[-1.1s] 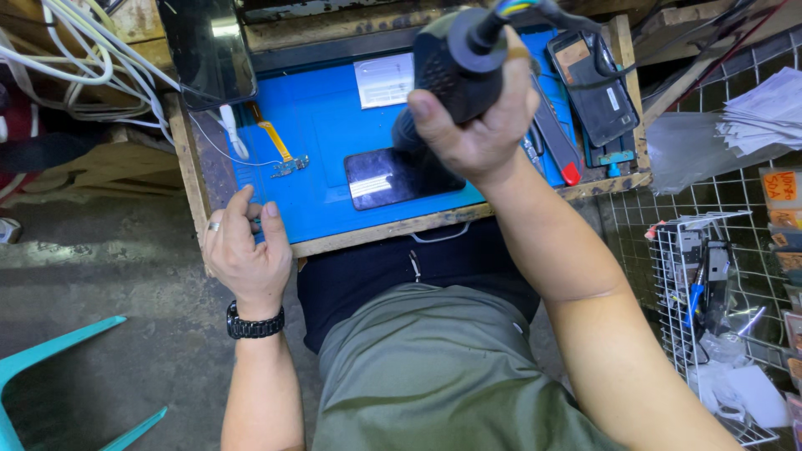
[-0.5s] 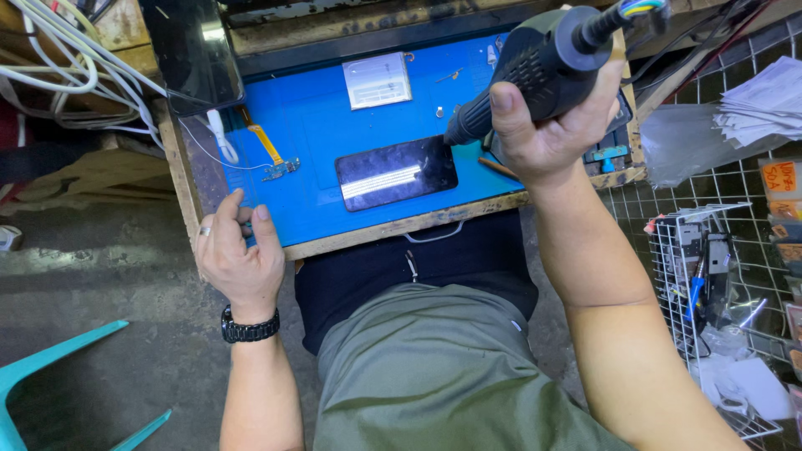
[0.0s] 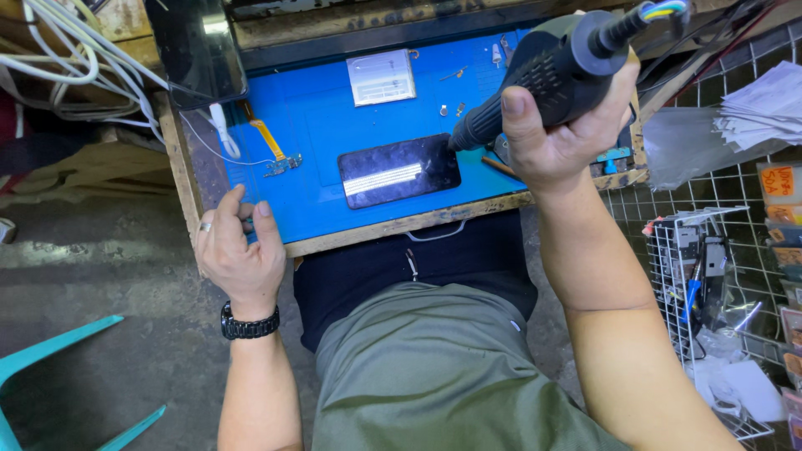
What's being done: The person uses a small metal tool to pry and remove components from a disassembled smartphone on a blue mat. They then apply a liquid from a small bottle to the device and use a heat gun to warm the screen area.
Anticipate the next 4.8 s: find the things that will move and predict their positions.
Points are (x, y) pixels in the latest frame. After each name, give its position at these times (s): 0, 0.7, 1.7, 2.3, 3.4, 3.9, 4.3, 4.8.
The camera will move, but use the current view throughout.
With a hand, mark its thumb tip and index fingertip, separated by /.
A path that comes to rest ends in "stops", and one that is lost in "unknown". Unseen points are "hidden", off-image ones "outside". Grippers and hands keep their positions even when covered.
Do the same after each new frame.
black hot air gun: (551, 78) (443, 74) (348, 137) (370, 177) (560, 121) (562, 90) (532, 68) (418, 76)
right hand: (504, 97)/(584, 25) (397, 100)/(465, 22) (308, 180)/(352, 98) (334, 225)/(393, 130) (521, 147)/(612, 72) (517, 116)/(595, 49) (486, 91)/(574, 12) (371, 108)/(437, 24)

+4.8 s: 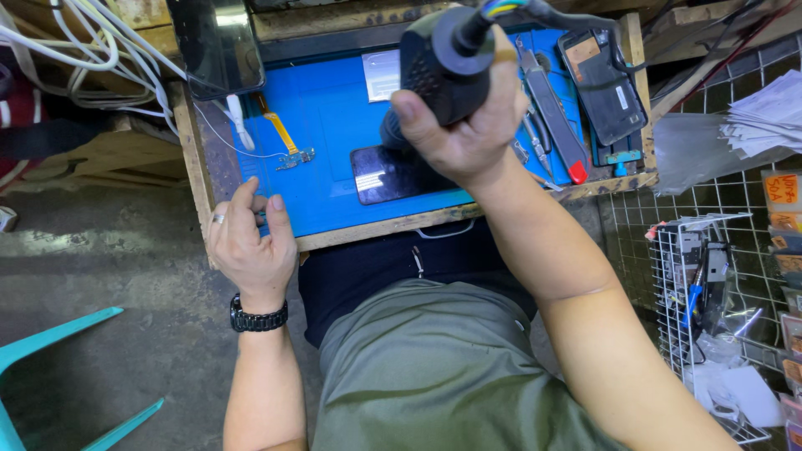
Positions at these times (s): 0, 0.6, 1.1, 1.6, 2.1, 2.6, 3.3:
black hot air gun: (442, 70) (381, 94) (365, 90) (361, 99) (367, 145) (440, 158) (483, 166)
right hand: (394, 101)/(465, 18) (338, 134)/(396, 43) (323, 133)/(380, 37) (316, 137)/(371, 46) (328, 186)/(375, 104) (396, 195)/(482, 113) (437, 206)/(520, 115)

